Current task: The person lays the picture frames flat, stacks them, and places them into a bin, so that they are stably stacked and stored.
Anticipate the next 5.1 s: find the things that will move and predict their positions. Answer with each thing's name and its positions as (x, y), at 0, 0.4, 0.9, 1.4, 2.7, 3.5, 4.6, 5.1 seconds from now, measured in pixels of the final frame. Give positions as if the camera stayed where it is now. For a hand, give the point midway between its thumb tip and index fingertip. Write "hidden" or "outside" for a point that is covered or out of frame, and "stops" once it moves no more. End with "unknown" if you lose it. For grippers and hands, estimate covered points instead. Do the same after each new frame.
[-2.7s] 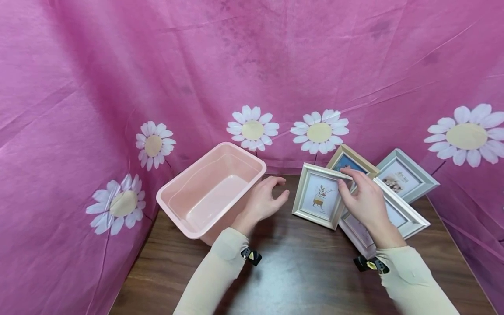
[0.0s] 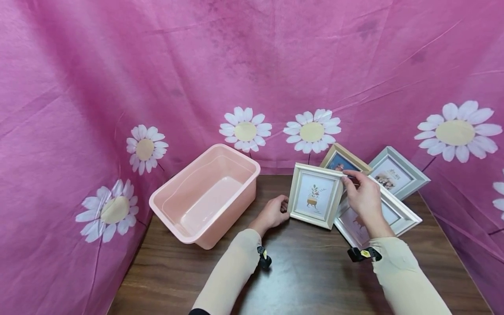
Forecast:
cream picture frame with deer print: (315, 195) (312, 192) (309, 193) (308, 193) (306, 195) (305, 197) (302, 203) (304, 203)
left hand: (295, 209) (290, 205) (286, 204) (283, 204) (278, 198) (278, 198) (285, 202) (282, 204)
right hand: (352, 174) (352, 172) (350, 174) (349, 177) (351, 182) stops

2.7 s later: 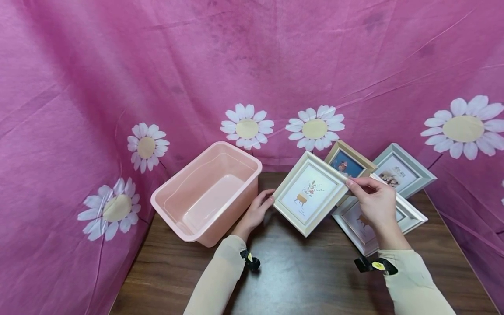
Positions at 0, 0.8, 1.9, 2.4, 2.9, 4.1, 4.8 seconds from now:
left hand: (280, 196) (280, 196) (287, 200) (284, 202) (279, 207) (270, 204) (267, 199)
right hand: (355, 180) (355, 182) (352, 183) (353, 184) (357, 182) (355, 189) (353, 196)

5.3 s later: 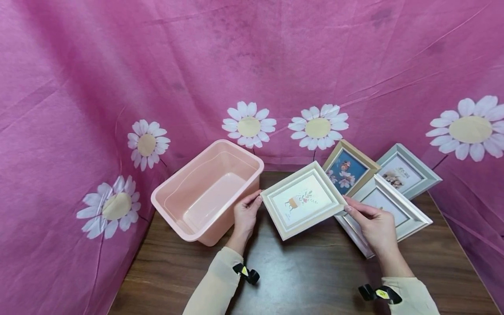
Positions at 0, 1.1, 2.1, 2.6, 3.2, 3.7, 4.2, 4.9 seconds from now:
cream picture frame with deer print: (302, 200) (301, 205) (300, 209) (299, 214) (298, 220) (297, 225) (297, 227) (298, 229)
left hand: (266, 195) (267, 196) (268, 198) (270, 201) (270, 205) (271, 207) stops
right hand: (352, 204) (350, 212) (348, 222) (346, 231) (340, 241) (338, 247) (339, 249) (338, 251)

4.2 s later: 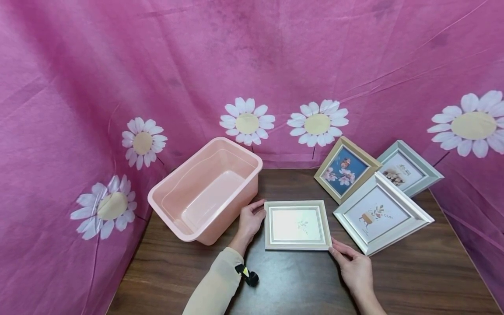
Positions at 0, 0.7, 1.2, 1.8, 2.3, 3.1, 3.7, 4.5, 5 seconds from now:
left hand: (271, 207) (272, 209) (273, 208) (272, 207) (271, 204) (276, 205) (283, 203) (289, 202) (293, 201)
right hand: (338, 247) (337, 250) (337, 250) (339, 248) (346, 242) (358, 236) (380, 224) (419, 217) (441, 214)

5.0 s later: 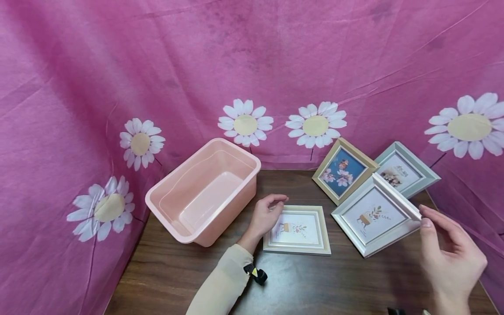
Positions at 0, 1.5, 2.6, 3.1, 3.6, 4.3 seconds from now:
silver-white picture frame with deer print: (375, 214) (375, 215) (382, 215) (378, 214) (372, 213) (351, 212)
left hand: (291, 202) (304, 203) (302, 203) (303, 202) (303, 202) (310, 201)
right hand: (438, 215) (436, 217) (454, 221) (451, 218) (445, 215) (420, 208)

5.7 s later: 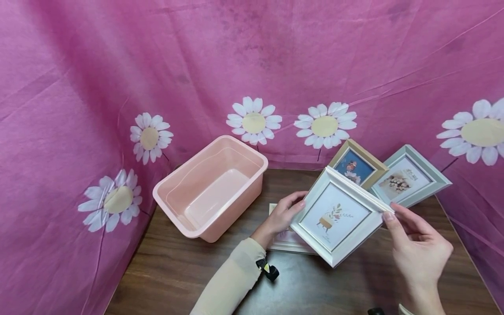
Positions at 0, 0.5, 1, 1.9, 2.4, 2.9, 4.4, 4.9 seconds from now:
silver-white picture frame with deer print: (335, 216) (332, 217) (333, 220) (336, 219) (338, 218) (338, 218) (328, 208) (324, 208)
left hand: (314, 199) (310, 201) (312, 205) (306, 215) (302, 222) (300, 227) (286, 210) (281, 206)
right hand: (402, 211) (399, 210) (400, 210) (402, 210) (404, 209) (408, 210) (394, 211) (391, 214)

